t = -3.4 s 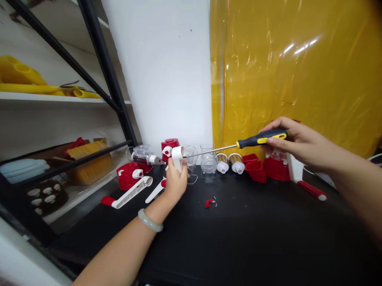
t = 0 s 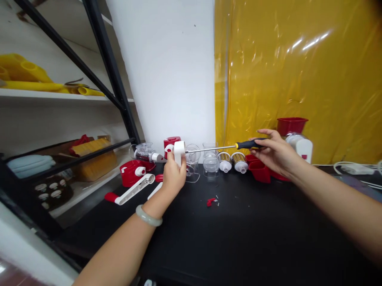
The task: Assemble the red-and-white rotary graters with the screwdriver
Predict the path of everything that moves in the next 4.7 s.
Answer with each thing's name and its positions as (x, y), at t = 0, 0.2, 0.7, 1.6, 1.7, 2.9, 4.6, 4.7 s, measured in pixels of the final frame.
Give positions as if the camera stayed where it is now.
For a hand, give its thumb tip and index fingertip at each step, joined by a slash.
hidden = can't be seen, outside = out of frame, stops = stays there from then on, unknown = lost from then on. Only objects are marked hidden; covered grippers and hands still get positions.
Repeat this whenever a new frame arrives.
white crank handle with red grip: (178, 156) (181, 156) (178, 156) (183, 159) (183, 159) (195, 177) (200, 176) (200, 176)
black and yellow screwdriver: (237, 145) (238, 143) (239, 146) (245, 142) (246, 143) (282, 160) (285, 173) (285, 173)
left hand: (184, 157)/(179, 156) (186, 158)/(181, 157) (184, 158)/(179, 156) (190, 161)/(185, 161) (190, 161)/(185, 161) (207, 172)/(203, 174) (208, 180)/(206, 172) (208, 180)/(206, 173)
right hand: (253, 141)/(261, 133) (252, 144)/(258, 134) (257, 138)/(258, 141) (266, 142)/(265, 134) (265, 141)/(265, 136) (282, 127)/(292, 139) (270, 142)/(280, 153) (271, 143)/(280, 153)

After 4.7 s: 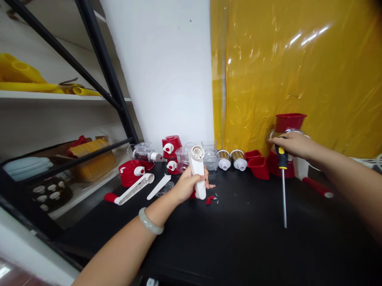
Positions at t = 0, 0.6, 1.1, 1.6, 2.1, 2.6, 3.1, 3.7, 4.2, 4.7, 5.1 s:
white crank handle with red grip: (199, 175) (202, 177) (194, 182) (190, 188) (188, 190) (192, 197) stops
black and yellow screwdriver: (283, 169) (277, 170) (272, 168) (243, 177) (243, 179) hidden hidden hidden (271, 186) stops
red grater base with white knob: (171, 145) (171, 145) (171, 145) (171, 145) (171, 145) (171, 145) (173, 146) (168, 139) (232, 161) (244, 189) (245, 194)
left hand: (207, 179)/(205, 171) (209, 180)/(206, 179) (200, 186)/(196, 181) (198, 191)/(195, 183) (200, 192)/(194, 180) (190, 165)/(176, 162) (176, 142)/(159, 134) (178, 136)/(158, 124) (242, 171)/(224, 141) (257, 198)/(236, 171) (256, 201)/(237, 179)
right hand: (269, 140)/(278, 150) (262, 145)/(272, 149) (252, 147)/(250, 145) (238, 181)/(239, 174) (240, 182)/(244, 178) (240, 181)/(239, 177) (240, 179)/(241, 177) (239, 179)/(241, 177) (256, 150)/(249, 147) (244, 164)/(242, 163) (244, 196)/(234, 168)

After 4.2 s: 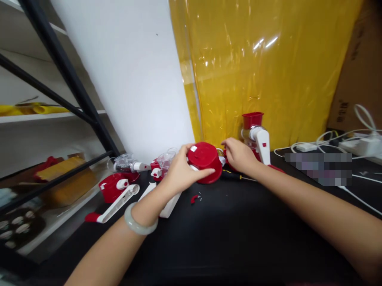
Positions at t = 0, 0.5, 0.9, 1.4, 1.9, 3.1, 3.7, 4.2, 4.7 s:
red grater base with white knob: (205, 162) (220, 185) (220, 189) (220, 189) (220, 189) (217, 191) (217, 191) (220, 192) (220, 191)
clear plastic grater housing: (168, 159) (168, 159) (168, 159) (168, 159) (168, 161) (201, 150) (206, 157) (215, 161) (215, 160)
left hand: (212, 170)/(196, 146) (229, 190)/(212, 170) (228, 194)/(214, 177) (173, 154)/(164, 143) (175, 165)/(157, 154) (175, 156)/(196, 160) (214, 188)/(205, 169) (216, 192)/(205, 167) (217, 193)/(210, 168)
right hand: (227, 149)/(222, 147) (216, 163)/(216, 162) (217, 191)/(211, 168) (228, 187)/(212, 170) (225, 188)/(212, 170) (198, 152)/(195, 122) (214, 159)/(195, 133) (207, 150)/(201, 131) (210, 150)/(203, 136)

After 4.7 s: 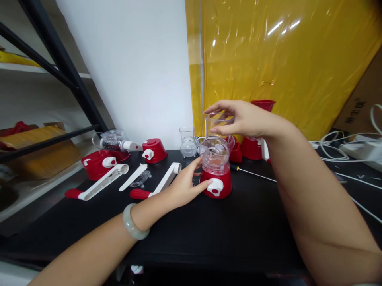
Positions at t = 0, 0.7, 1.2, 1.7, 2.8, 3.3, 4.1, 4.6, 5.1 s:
left hand: (212, 181)/(207, 155) (211, 182)/(205, 155) (211, 182)/(205, 155) (211, 182)/(207, 156) (212, 181)/(207, 155) (211, 182)/(206, 156) (215, 178)/(208, 156) stops
right hand: (212, 133)/(205, 116) (206, 130)/(216, 117) (219, 132)/(211, 114) (226, 133)/(206, 115) (212, 128)/(209, 118) (211, 136)/(217, 120) (209, 132)/(214, 118) (205, 132)/(216, 121) (203, 132)/(208, 117)

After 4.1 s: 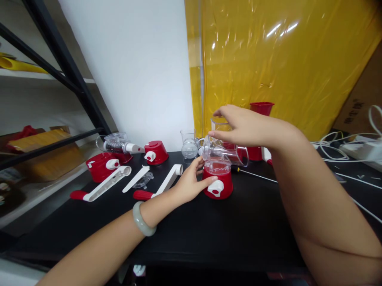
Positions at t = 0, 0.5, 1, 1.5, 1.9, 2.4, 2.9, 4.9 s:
red grater base with white knob: (217, 182) (218, 182) (215, 181) (214, 184) (213, 184) (212, 184) stops
clear plastic grater housing: (223, 149) (222, 152) (219, 150) (216, 149) stops
left hand: (216, 178)/(209, 157) (218, 176)/(210, 157) (216, 176)/(204, 158) (213, 175)/(203, 158) (212, 174)/(201, 158) (212, 174)/(199, 156) (210, 175)/(192, 145) (208, 176)/(191, 145)
right hand: (210, 134)/(215, 120) (207, 134)/(217, 123) (204, 134)/(209, 119) (204, 137)/(205, 121) (204, 137)/(205, 121) (203, 137)/(203, 121) (207, 125)/(203, 115) unknown

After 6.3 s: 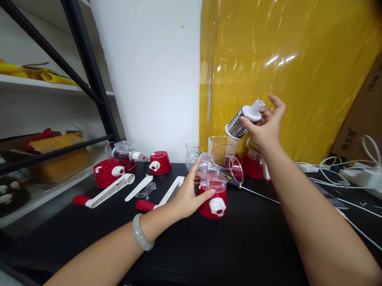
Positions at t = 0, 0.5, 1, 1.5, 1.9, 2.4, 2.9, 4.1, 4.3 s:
metal grater drum with white ends: (244, 121) (261, 148) (255, 176) (250, 182) (245, 178) (240, 173) (228, 169) stops
right hand: (241, 119)/(268, 96) (255, 159)/(253, 125) (250, 185)/(251, 167) (247, 178)/(242, 167) (242, 168)/(237, 163) (251, 167)/(246, 153) (243, 171)/(236, 161) (243, 171)/(243, 180) (244, 171)/(246, 181)

